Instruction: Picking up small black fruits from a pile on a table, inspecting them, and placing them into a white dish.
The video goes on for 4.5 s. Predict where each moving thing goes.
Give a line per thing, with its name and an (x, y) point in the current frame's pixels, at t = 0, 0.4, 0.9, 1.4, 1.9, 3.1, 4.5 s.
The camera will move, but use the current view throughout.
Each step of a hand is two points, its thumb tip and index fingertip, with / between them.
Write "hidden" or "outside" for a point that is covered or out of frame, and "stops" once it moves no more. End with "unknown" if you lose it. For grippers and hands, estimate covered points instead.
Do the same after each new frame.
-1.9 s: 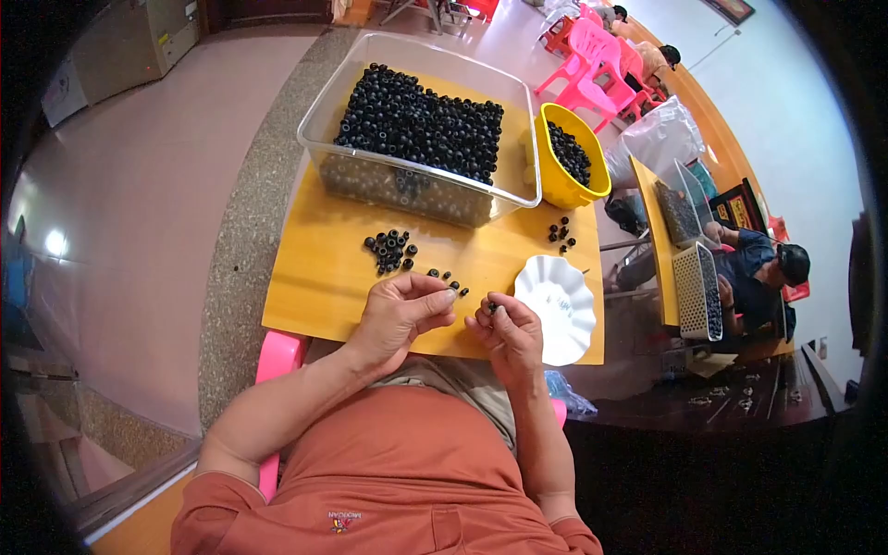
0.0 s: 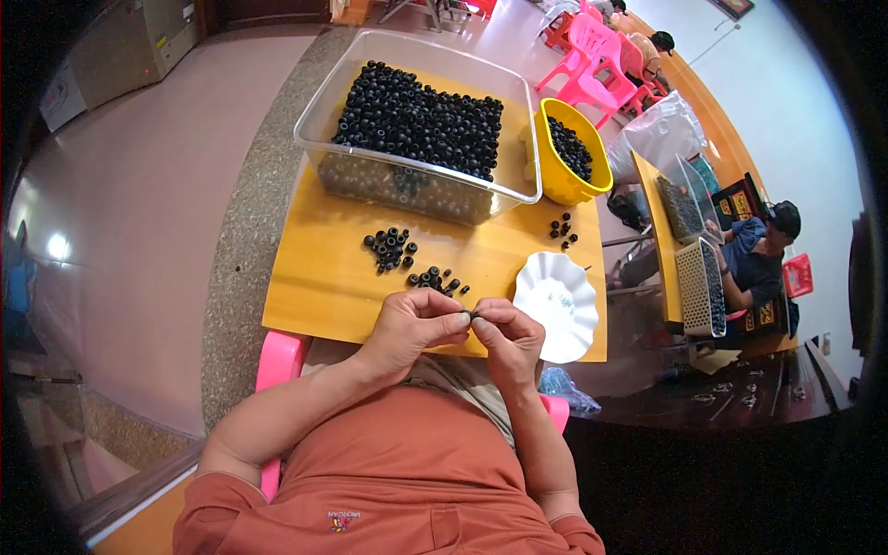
right hand: (478, 323)/(479, 316) (475, 322)/(477, 315) (469, 327)/(477, 315) (458, 328)/(476, 312) (457, 327)/(476, 312) (464, 321)/(480, 303) (481, 323)/(495, 309)

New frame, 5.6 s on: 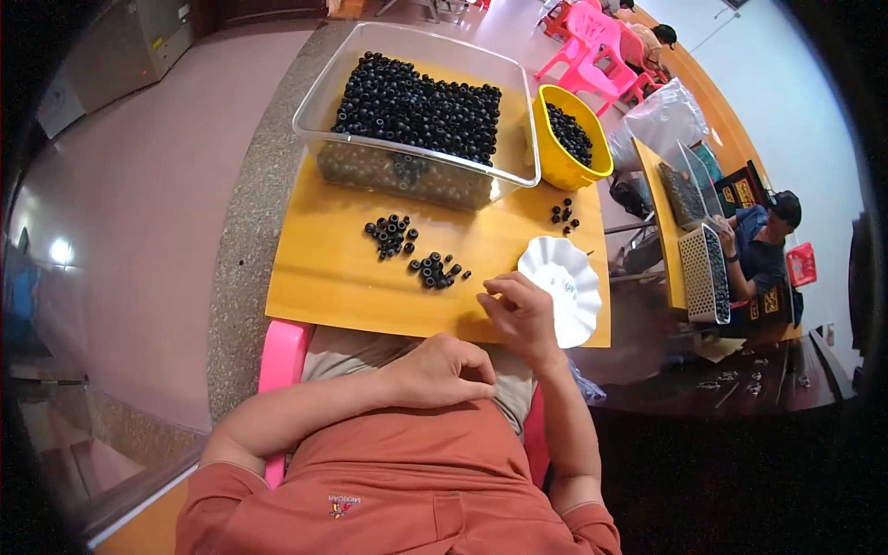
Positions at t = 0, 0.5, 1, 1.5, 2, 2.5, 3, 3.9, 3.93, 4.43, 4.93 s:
black round bead: (457, 269) (457, 269) (459, 275) (479, 301) (482, 310) (479, 317) (481, 318) hidden hidden hidden hidden
left hand: (490, 389)/(487, 383) (487, 396)/(483, 390) (488, 387)/(484, 382) (463, 304)/(467, 289) (467, 313)/(472, 307) (465, 308)/(471, 304) (464, 311)/(466, 307) (471, 330)/(468, 317) (472, 331)/(468, 318) (468, 320)/(464, 314) (466, 314)/(465, 311)
right hand: (488, 297)/(491, 287) (467, 287)/(470, 267) (465, 286)/(468, 271) (480, 311)/(484, 302) (479, 321)/(482, 305) (468, 324)/(478, 305) (474, 323)/(483, 308) (467, 339)/(475, 323) (467, 339)/(476, 324) (465, 332)/(475, 316) (470, 328)/(477, 316)

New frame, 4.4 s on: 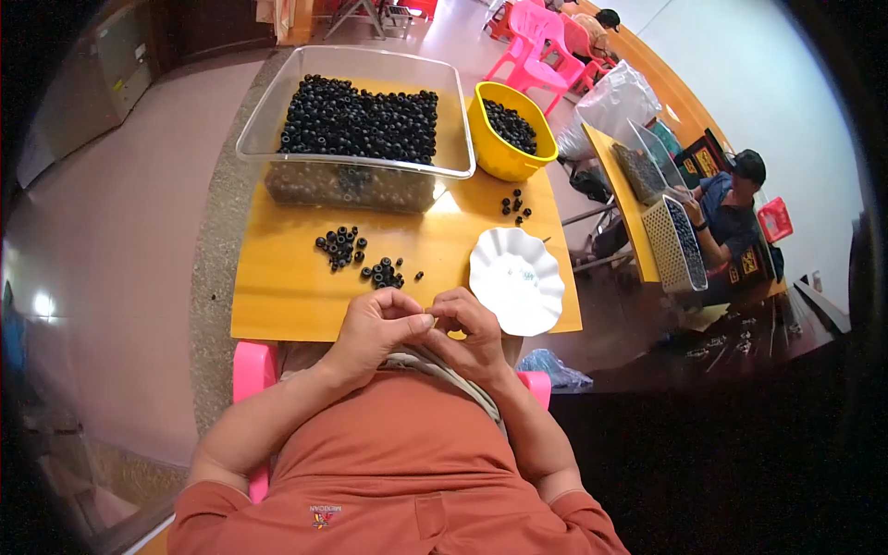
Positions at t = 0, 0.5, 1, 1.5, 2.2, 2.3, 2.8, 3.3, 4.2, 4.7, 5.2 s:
left hand: (424, 319)/(420, 313) (421, 313)/(421, 310) (425, 314)/(422, 311) (426, 318)/(425, 313) (436, 327)/(438, 324) (438, 330)/(441, 325) (442, 337)/(444, 334) (437, 332)/(437, 329) (434, 328)/(438, 324) (444, 333)/(452, 325) (445, 337)/(452, 329)
right hand: (425, 331)/(431, 314) (429, 326)/(433, 313) (519, 272)/(520, 267) (514, 281)/(512, 273) (466, 328)/(467, 320) (460, 335)/(461, 326) (455, 339)/(458, 333) (449, 341)/(452, 329) (448, 338)/(450, 325) (424, 268)/(418, 253) (413, 270)/(407, 260)

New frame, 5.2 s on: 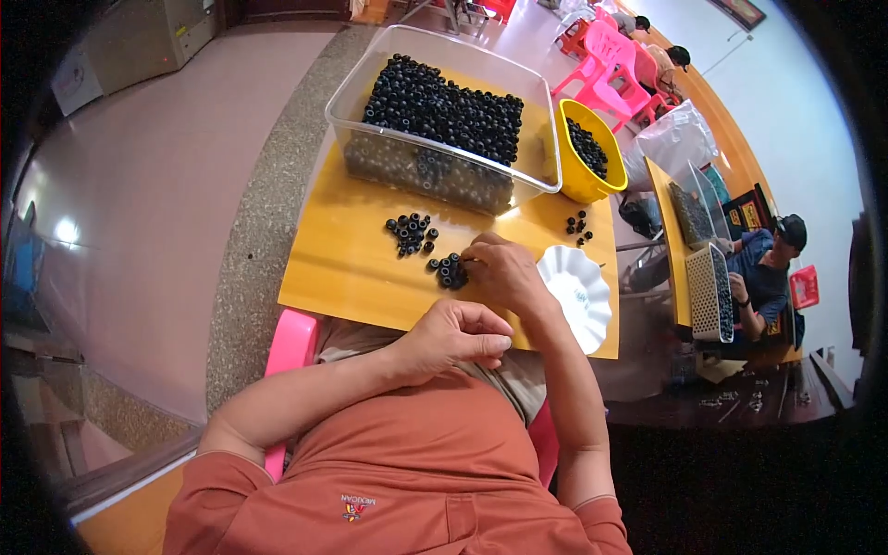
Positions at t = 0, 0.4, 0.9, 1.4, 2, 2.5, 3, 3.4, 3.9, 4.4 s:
small black bead: (465, 259) (497, 266) (519, 278) (523, 278) (516, 290) (506, 303) (500, 311) (497, 311) stops
left hand: (503, 341)/(510, 335) (499, 334)/(504, 329) (496, 326)/(500, 321) (495, 323)/(497, 318) (488, 308)/(492, 302) (482, 302)/(487, 296) (487, 308)/(490, 304) (491, 317)/(489, 310) (489, 316)/(486, 312) (481, 303)/(478, 300)
right hand: (474, 269)/(469, 257) (502, 273)/(499, 263) (523, 279)/(514, 266) (531, 281)/(518, 266) (526, 288)/(513, 283) (515, 300)/(503, 294) (508, 307)/(498, 307) (502, 312)/(494, 312) (502, 309)/(494, 312) (496, 306)/(487, 304)

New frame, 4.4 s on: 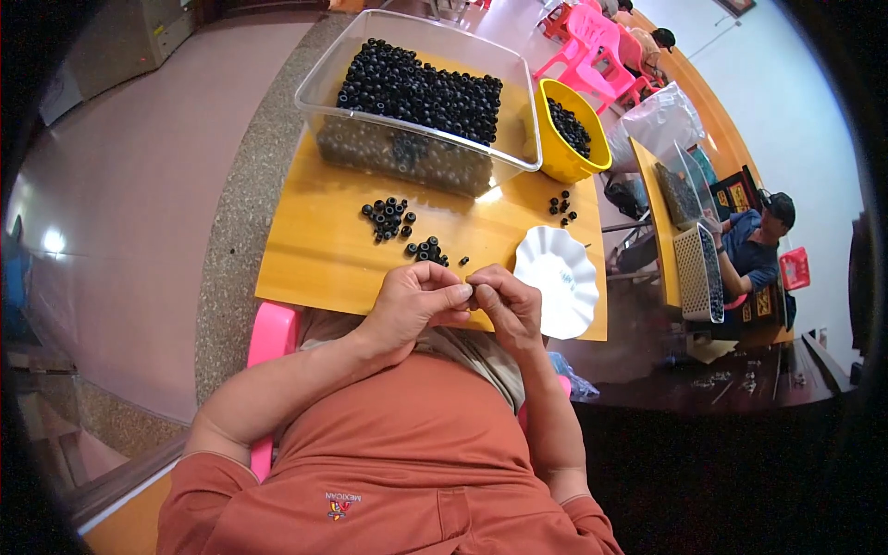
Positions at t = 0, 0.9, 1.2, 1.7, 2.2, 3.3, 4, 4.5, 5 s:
black round bead: (473, 298) (478, 297) (476, 294) (473, 289) (470, 291) (482, 284) (588, 233) hidden hidden
small black bead: (473, 293) (478, 292) hidden hidden hidden (482, 284) (588, 233) hidden hidden
left hand: (462, 287)/(459, 284) (469, 291)/(466, 286) (465, 289)/(462, 284) (465, 287)/(459, 285) (465, 288)/(466, 284) (463, 287)/(464, 279) (457, 282)/(458, 282) (461, 285)/(461, 284) (468, 304)/(470, 299)
right hand: (478, 289)/(469, 288) (481, 289)/(480, 288) (479, 292)/(476, 278) (466, 301)/(477, 273) (465, 297)/(472, 276) (478, 291)/(491, 276) (579, 238)/(599, 226) (608, 152)/(609, 147) (500, 271)/(502, 259)

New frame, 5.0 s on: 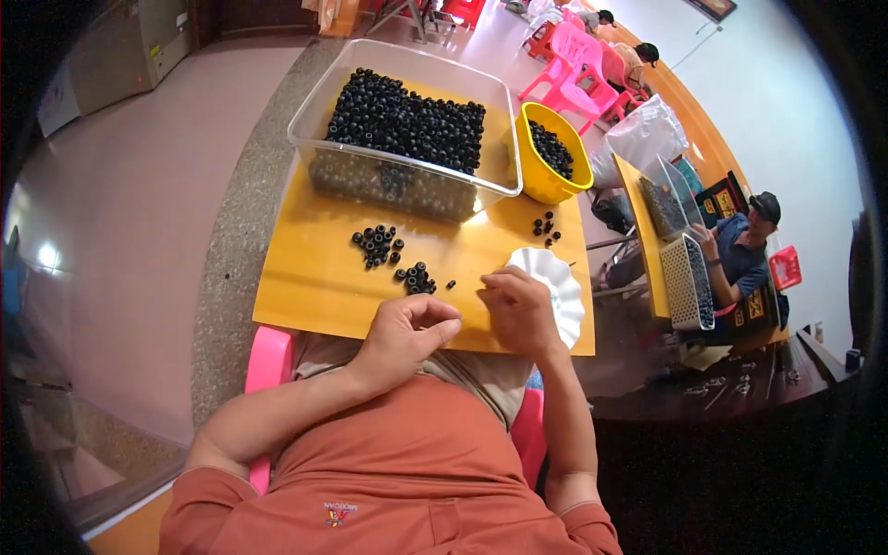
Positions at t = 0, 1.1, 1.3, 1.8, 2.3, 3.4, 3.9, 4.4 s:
black round bead: hidden (415, 292) (414, 296) (413, 325) (429, 327) (433, 331) hidden hidden
left hand: (455, 326)/(457, 321) (385, 273)/(386, 269) (386, 274)/(387, 270) (389, 277)/(389, 273) (424, 327)/(426, 316) (423, 327)/(422, 317) (430, 341)/(431, 321) (426, 328)/(427, 318)
right hand: (486, 294)/(487, 282) (431, 309)/(427, 291) (427, 312)/(423, 297) (421, 336)/(423, 326) (425, 338)/(434, 323) (429, 342)/(431, 324) (428, 357)/(428, 341) (432, 349)/(434, 332)

